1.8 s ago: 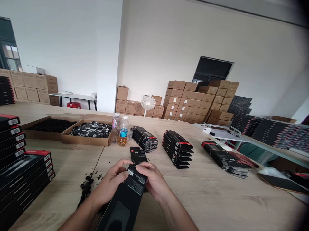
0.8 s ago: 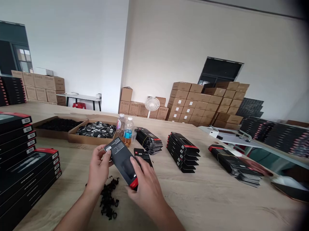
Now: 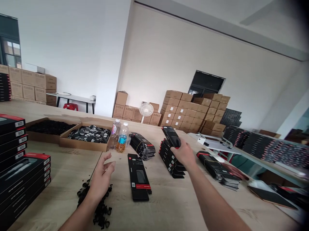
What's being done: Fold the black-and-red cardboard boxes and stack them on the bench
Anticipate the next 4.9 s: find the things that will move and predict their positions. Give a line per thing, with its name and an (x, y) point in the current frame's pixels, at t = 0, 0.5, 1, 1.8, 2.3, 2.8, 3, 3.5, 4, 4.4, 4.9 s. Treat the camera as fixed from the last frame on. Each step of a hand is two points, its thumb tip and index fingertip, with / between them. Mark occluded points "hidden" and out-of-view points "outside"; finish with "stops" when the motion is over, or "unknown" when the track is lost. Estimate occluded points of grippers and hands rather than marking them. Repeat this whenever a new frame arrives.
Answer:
black-and-red cardboard box: (172, 138) (194, 172) stops
black-and-red cardboard box: (139, 176) (139, 176) (141, 178) (139, 179) (141, 173) (133, 164) (123, 155) (123, 152) (120, 147) (121, 149) (123, 149)
left hand: (114, 161)/(111, 154) (115, 164)/(114, 156) (116, 166)/(118, 161) (121, 173)/(123, 169) (124, 171)/(123, 176) (135, 186)/(137, 183) (126, 178)/(126, 170) (121, 173)/(120, 171) (115, 164)/(115, 164) stops
right hand: (173, 147)/(178, 137) (157, 149)/(160, 150) (143, 175)/(146, 172) (144, 172)/(144, 175) (148, 164)/(146, 172) (144, 163)/(140, 167) (133, 174)/(128, 170) (139, 176)/(134, 175) (112, 189)/(108, 187) (117, 195)/(111, 195) (113, 195)/(113, 187)

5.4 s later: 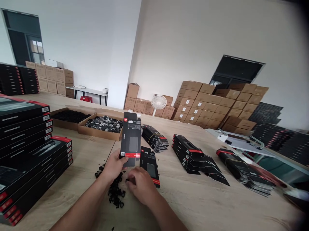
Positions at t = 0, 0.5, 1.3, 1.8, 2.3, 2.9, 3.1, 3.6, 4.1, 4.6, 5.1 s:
black-and-red cardboard box: (131, 139) (136, 139) (146, 144) (130, 174) (131, 189) (142, 188) (144, 182) (137, 187) (135, 194) (133, 199) (137, 200)
left hand: (131, 157)/(130, 152) (137, 159)/(137, 154) (142, 161)/(144, 160) (132, 154)/(142, 157) (141, 164)/(148, 176) (144, 163)/(151, 176) (144, 164)/(144, 170) (138, 159)/(131, 148) (139, 158)/(139, 157) (143, 166)/(145, 168) (143, 170)/(144, 160)
right hand: (130, 182)/(127, 178) (136, 166)/(133, 168) (140, 164)/(142, 168) (136, 172)/(138, 181) (156, 158)/(155, 156) (153, 160)/(148, 159) (149, 159)/(145, 159) (145, 161)/(145, 153) (148, 159)/(145, 162) (152, 160)/(151, 164) (148, 166)/(150, 168)

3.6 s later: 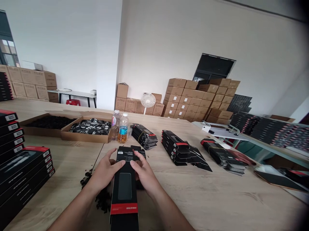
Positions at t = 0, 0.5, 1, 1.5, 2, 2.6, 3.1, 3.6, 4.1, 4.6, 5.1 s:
black-and-red cardboard box: (125, 186) (122, 194) (120, 199) (124, 200) (122, 197) (118, 192) (122, 159) (199, 134) (194, 154) stops
black-and-red cardboard box: (140, 184) (140, 184) (140, 184) (140, 184) (140, 184) (140, 184) (140, 184) (140, 184) (140, 184) (133, 166) (113, 150)
left hand: (125, 159)/(119, 148) (125, 157)/(126, 156) (129, 165)/(132, 166) (130, 168)/(132, 158) (128, 162)/(130, 159) (123, 157)/(124, 153) (109, 146)/(103, 148) (116, 152)/(111, 146) (121, 158)/(119, 153) (122, 162)/(122, 160) (125, 158)/(129, 161)
right hand: (132, 159)/(133, 151) (134, 157)/(132, 160) (138, 158)/(138, 161) (135, 163)/(137, 165) (140, 153)/(132, 159) (133, 165)/(130, 154) (131, 179)/(129, 152) (196, 146)/(205, 138) (173, 149)/(172, 151) (134, 168)/(140, 161) (130, 149)/(129, 156)

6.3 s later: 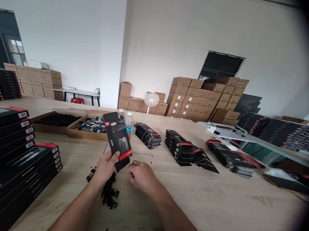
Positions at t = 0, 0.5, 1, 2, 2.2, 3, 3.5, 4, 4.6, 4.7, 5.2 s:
black-and-red cardboard box: (115, 143) (106, 138) (124, 141) (124, 142) (125, 141) (126, 138) (126, 145) (120, 175) (126, 188) (130, 188) (124, 180)
right hand: (134, 173)/(131, 173) (129, 170)/(122, 164) (126, 175)/(123, 171) (133, 158)/(130, 159) (136, 157)/(133, 159) (131, 166)/(127, 161) (135, 156)/(139, 154) (135, 157)/(138, 155) (144, 160)/(135, 164) (141, 159)/(134, 162) (127, 163)/(124, 163)

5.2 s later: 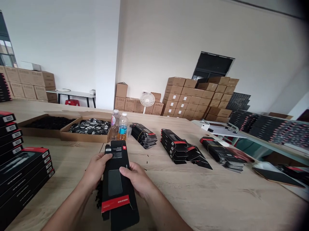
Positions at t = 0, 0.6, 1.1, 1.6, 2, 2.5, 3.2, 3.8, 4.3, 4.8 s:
black-and-red cardboard box: (194, 152) (194, 152) (194, 152) (194, 152) (194, 152) (194, 152) (194, 152) (194, 152) (194, 152) (204, 155)
black-and-red cardboard box: (117, 182) (121, 190) (117, 194) (119, 197) (119, 197) (119, 195) (118, 160) (145, 133) (148, 147) (152, 160)
left hand: (117, 153)/(118, 155) (123, 155)/(123, 152) (127, 162)/(130, 160) (128, 165)/(128, 155) (128, 164)/(130, 157) (126, 161)/(128, 156) (105, 145)/(101, 142) (106, 147)/(98, 138) (111, 152)/(107, 143) (116, 156)/(112, 146)
right hand: (122, 164)/(119, 164) (129, 158)/(128, 155) (133, 158)/(134, 158) (132, 160)/(134, 162) (132, 159)/(136, 163) (134, 154)/(131, 160) (122, 173)/(128, 147) (149, 149)/(152, 134) unknown

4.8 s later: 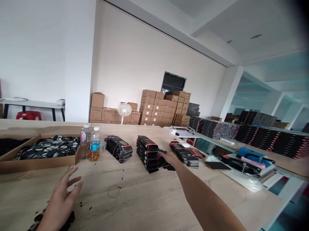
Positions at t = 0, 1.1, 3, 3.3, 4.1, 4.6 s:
black-and-red cardboard box: (164, 160) (166, 159) (165, 157) (165, 158) (164, 153) (162, 153)
left hand: (82, 179)/(78, 167) (83, 182)/(80, 172) (85, 184)/(84, 174) (85, 184)/(84, 174) (86, 185)/(86, 176) (86, 185)/(86, 177)
right hand: (159, 153)/(162, 157) (161, 156)/(163, 155) (170, 170)/(172, 164) (172, 171)/(174, 166) (168, 154)/(169, 155) (156, 154)/(165, 151)

